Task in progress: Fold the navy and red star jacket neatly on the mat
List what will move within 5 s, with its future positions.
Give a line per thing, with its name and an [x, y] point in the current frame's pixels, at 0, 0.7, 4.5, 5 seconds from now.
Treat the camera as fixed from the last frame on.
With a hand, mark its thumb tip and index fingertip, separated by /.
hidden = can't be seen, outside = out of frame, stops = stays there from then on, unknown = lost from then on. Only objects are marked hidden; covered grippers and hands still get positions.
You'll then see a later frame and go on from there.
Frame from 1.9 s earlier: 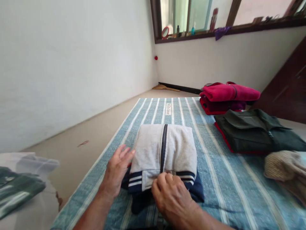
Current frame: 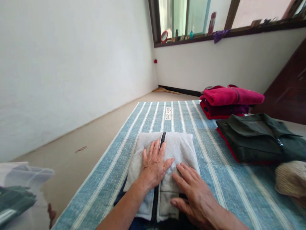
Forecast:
navy, red and grey star jacket: [162, 179] [161, 173] [166, 164] [164, 165]
left hand: [170, 159]/[164, 144] [164, 157]/[162, 145] [176, 176]/[171, 156] unknown
right hand: [172, 199]/[172, 174] [168, 144]/[168, 134] unknown

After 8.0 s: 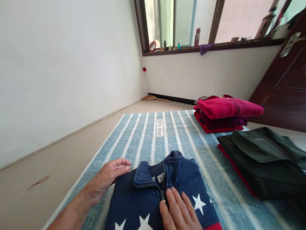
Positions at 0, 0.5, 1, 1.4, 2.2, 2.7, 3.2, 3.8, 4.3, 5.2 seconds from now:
navy, red and grey star jacket: [162, 199] [161, 202] [167, 225] outside outside outside [163, 226] [169, 211] [167, 201] [170, 203]
left hand: [133, 166]/[132, 167] [133, 166]/[129, 162] [127, 175]/[124, 170] outside/[170, 214] outside/[166, 213] outside/[180, 210] [200, 216]/[191, 191] [183, 172]/[180, 161] [185, 164]/[186, 157] [183, 165]/[186, 165]
right hand: outside/[159, 205] [152, 224]/[154, 202] [156, 223]/[158, 200] [166, 223]/[159, 201] [169, 226]/[159, 211] [180, 181]/[175, 183] [192, 150]/[188, 151] [192, 166]/[188, 154] [196, 167]/[192, 152] [199, 166]/[197, 161]

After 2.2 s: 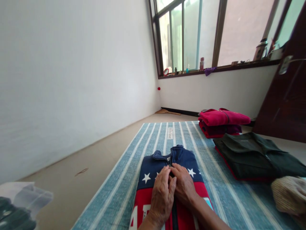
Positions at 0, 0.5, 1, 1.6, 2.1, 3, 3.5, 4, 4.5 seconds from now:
navy, red and grey star jacket: [171, 190] [170, 184] [169, 180] [173, 172] [172, 167] [173, 165] stops
left hand: [172, 179]/[171, 169] [178, 179]/[178, 169] [191, 177]/[187, 166] [182, 152]/[181, 147] [185, 151]/[186, 148] [183, 149]/[184, 149] [187, 151]/[187, 150] [183, 152]/[185, 151] [181, 152]/[185, 151]
right hand: [172, 177]/[167, 171] [179, 153]/[177, 157] [188, 140]/[187, 143] [189, 152]/[188, 147] [191, 152]/[190, 144] [192, 150]/[192, 149] [191, 152]/[192, 151] [191, 154]/[192, 152] [192, 154]/[192, 153]

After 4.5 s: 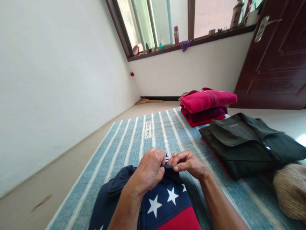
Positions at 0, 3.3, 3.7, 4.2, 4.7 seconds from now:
navy, red and grey star jacket: [146, 203] [139, 195] [140, 198] [147, 187] [148, 189]
left hand: [158, 170]/[163, 168] [95, 209]/[102, 211] [98, 190]/[101, 189] unknown
right hand: [175, 171]/[174, 169] [171, 164]/[176, 169] [173, 163]/[177, 169] [171, 158]/[174, 162] [172, 154]/[171, 155]

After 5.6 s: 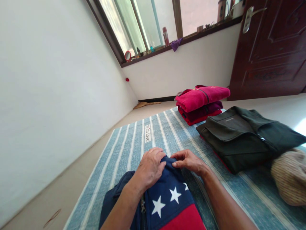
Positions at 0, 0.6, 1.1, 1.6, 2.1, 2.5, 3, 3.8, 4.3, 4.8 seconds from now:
navy, red and grey star jacket: [152, 201] [152, 205] [154, 209] [152, 213] [147, 218] [146, 220] [153, 214] [152, 216] stops
left hand: [163, 163]/[166, 159] [162, 162]/[164, 163] [151, 155]/[153, 157] [155, 169]/[152, 167] [164, 176]/[169, 170] [165, 185]/[171, 187] [153, 170]/[158, 161] [155, 164]/[156, 163] [157, 169]/[161, 161] [155, 163]/[156, 160]
right hand: [172, 167]/[169, 163] [173, 164]/[172, 161] [172, 164]/[175, 167] [167, 162]/[166, 159] [162, 166]/[161, 167] [160, 168]/[161, 167] [162, 165]/[164, 166] [163, 163]/[167, 165] [165, 163]/[169, 165] [165, 163]/[170, 165]

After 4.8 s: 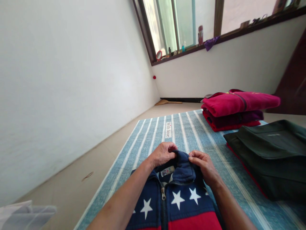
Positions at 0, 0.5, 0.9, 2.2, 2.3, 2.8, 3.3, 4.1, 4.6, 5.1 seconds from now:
navy, red and grey star jacket: [170, 201] [170, 201] [170, 202] [170, 203] [170, 203] [170, 203] [170, 203] [168, 204] [170, 209] [172, 211]
left hand: [177, 156]/[178, 153] [180, 157]/[180, 165] [182, 154]/[183, 164] [182, 154]/[182, 166] [181, 156]/[182, 167] [170, 164]/[174, 159] [180, 167]/[178, 166] [179, 160]/[177, 162] [179, 161]/[178, 164] [178, 161]/[181, 164]
right hand: [187, 158]/[191, 161] [188, 158]/[191, 161] [187, 159]/[190, 163] [185, 160]/[185, 161] [185, 161]/[186, 161] [184, 162]/[187, 160] [185, 162]/[187, 160] [185, 156]/[183, 151] [184, 162]/[183, 154] [186, 161]/[182, 159]

